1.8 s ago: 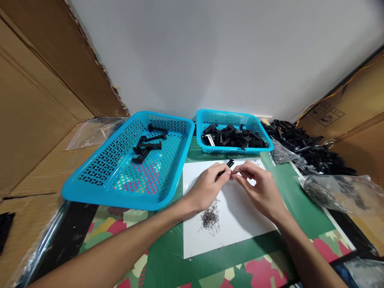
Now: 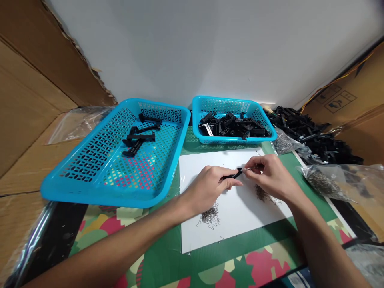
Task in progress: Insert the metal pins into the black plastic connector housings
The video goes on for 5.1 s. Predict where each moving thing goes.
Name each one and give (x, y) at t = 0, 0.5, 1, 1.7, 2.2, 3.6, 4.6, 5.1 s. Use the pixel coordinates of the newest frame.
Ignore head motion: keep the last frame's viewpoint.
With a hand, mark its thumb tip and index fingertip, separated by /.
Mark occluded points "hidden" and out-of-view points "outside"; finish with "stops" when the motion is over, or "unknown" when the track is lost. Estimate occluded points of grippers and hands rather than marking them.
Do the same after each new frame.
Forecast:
black plastic connector housing: (232, 175) (232, 177) (232, 175) (234, 175) (216, 156) (221, 160) (223, 160) (224, 159)
thin metal pin-pushing tool: (248, 169) (249, 166) (251, 164) (253, 159) hidden (237, 180) (252, 192) (239, 191)
left hand: (240, 180)/(242, 179) (242, 182)/(242, 185) (242, 181)/(244, 176) (240, 180)/(243, 182) (229, 154)/(233, 153) (227, 157)/(236, 160) (230, 160)/(238, 165) (231, 161)/(237, 167)
right hand: (245, 171)/(244, 174) (243, 170)/(249, 178) (253, 164)/(244, 166) (245, 159)/(248, 166) (243, 175)/(235, 178) (234, 182)/(230, 185) (233, 193)/(231, 196) (236, 194)/(235, 198)

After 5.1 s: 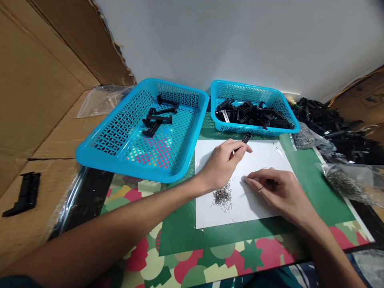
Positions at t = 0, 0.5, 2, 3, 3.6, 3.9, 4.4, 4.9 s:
black plastic connector housing: (241, 145) (240, 143) (253, 151) (246, 144) (249, 146) (246, 138) (251, 146) (254, 145)
thin metal pin-pushing tool: (252, 177) (240, 175) (267, 176) (273, 172) (274, 178) (281, 177) (272, 177) (271, 180)
left hand: (248, 146)/(253, 154) (245, 145)/(252, 149) (256, 159)/(252, 169) (255, 157)/(249, 162) (258, 156)/(250, 164) (245, 144)/(254, 152) (255, 156)/(262, 144) (255, 154)/(268, 144)
right hand: (249, 180)/(247, 184) (235, 177)/(232, 179) (260, 163)/(256, 162) (258, 159)/(252, 160) (261, 161)/(253, 165) (265, 159)/(263, 163) (264, 159)/(255, 161) (265, 163)/(257, 158)

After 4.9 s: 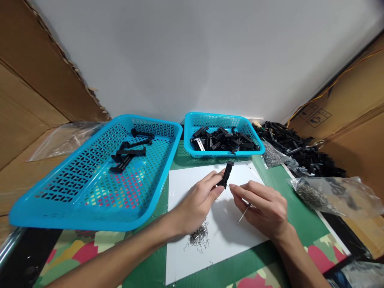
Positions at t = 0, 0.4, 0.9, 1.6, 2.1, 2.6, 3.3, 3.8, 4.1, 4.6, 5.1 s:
black plastic connector housing: (226, 175) (228, 178) (232, 185) (232, 182) (229, 189) (226, 189) (223, 189) (223, 188) (227, 183) hidden hidden
thin metal pin-pushing tool: (245, 212) (242, 211) (244, 206) (245, 195) (239, 194) (231, 178) (234, 176) (222, 157) (216, 146) (206, 129) (207, 135)
left hand: (228, 186)/(239, 172) (228, 189)/(240, 174) (226, 192)/(233, 178) (230, 194)/(228, 182) (224, 189)/(223, 185) (220, 192)/(225, 188) (222, 193)/(228, 190) (220, 190)/(224, 187) (221, 183)/(218, 179) (205, 179)/(211, 177) (204, 189)/(208, 188)
right hand: (239, 192)/(229, 190) (235, 191)/(227, 193) (231, 196)/(227, 200) (240, 185)/(234, 188) (234, 191)/(229, 192) (233, 178)/(232, 181) (223, 182)/(226, 189) (230, 177)/(227, 184) (228, 184)/(225, 185) (201, 130)/(205, 138) (136, 157)/(135, 158)

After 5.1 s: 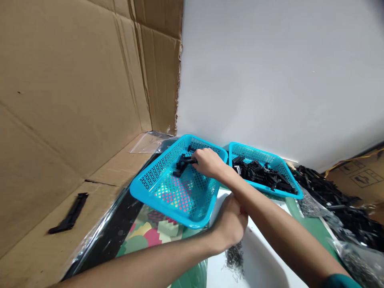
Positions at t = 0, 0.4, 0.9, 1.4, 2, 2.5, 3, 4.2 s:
black plastic connector housing: (190, 161) (254, 173) (267, 199) (264, 200) (267, 198) (261, 198) (260, 197) (264, 214)
thin metal pin-pushing tool: (261, 163) (265, 168) (287, 209) (287, 207) (286, 204) hidden hidden hidden
left hand: (247, 209)/(252, 209) (250, 184)/(251, 181) (275, 207)/(263, 205) (274, 209)/(268, 202) (275, 205)/(273, 210) (274, 207)/(273, 211) (271, 205)/(270, 208) (271, 218)/(270, 218)
right hand: (195, 164)/(193, 164) (254, 173)/(264, 182) (276, 212)/(273, 199) (281, 227)/(281, 228) (276, 213)/(272, 211) (278, 208)/(271, 211) (273, 210)/(266, 211) (273, 217)/(279, 226)

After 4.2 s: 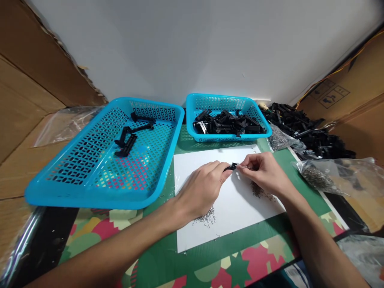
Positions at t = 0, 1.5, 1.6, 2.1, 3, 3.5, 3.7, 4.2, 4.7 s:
black plastic connector housing: (229, 168) (228, 163) (227, 161) (230, 157) (214, 153) (216, 151) (223, 152) (224, 157) (222, 165)
thin metal pin-pushing tool: hidden (241, 158) (240, 159) (236, 158) (230, 156) (241, 150) (240, 152) (235, 158) (245, 157)
left hand: (232, 172)/(234, 170) (227, 161)/(232, 167) (224, 157)/(231, 165) (222, 155)/(231, 155) (217, 151)/(224, 155) (225, 160)/(224, 158) (229, 162)/(229, 160) (229, 164)/(229, 167) (232, 169)/(232, 162)
right hand: (236, 168)/(242, 174) (237, 162)/(234, 164) (237, 162)/(234, 164) (239, 158)/(241, 163) (224, 159)/(224, 161) (229, 155)/(231, 160) (228, 157)/(230, 160) (228, 163)/(231, 165) (238, 161)/(240, 166)

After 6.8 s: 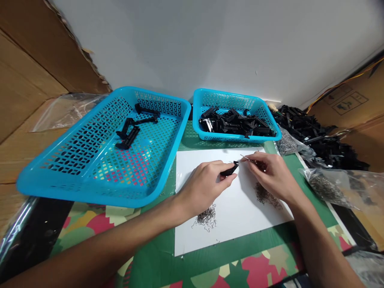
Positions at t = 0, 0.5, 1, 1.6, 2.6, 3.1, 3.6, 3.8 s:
black plastic connector housing: (229, 170) (229, 169) (228, 167) (223, 154) (220, 156) (220, 156) (228, 159) (228, 163)
thin metal pin-pushing tool: (247, 158) (246, 157) (247, 154) hidden (235, 169) (234, 169) (246, 164) (243, 164)
left hand: (236, 174)/(240, 170) (235, 174)/(237, 177) (234, 171)/(239, 164) (232, 158)/(233, 153) (230, 157)/(231, 160) (230, 158)/(231, 160) (234, 162)/(237, 167) (237, 165)/(236, 171)
right hand: (248, 162)/(238, 162) (245, 153)/(249, 158) (240, 153)/(248, 160) (253, 150)/(251, 156) (233, 172)/(228, 174) (233, 173)/(233, 178) (242, 165)/(241, 169) (240, 166)/(239, 170)

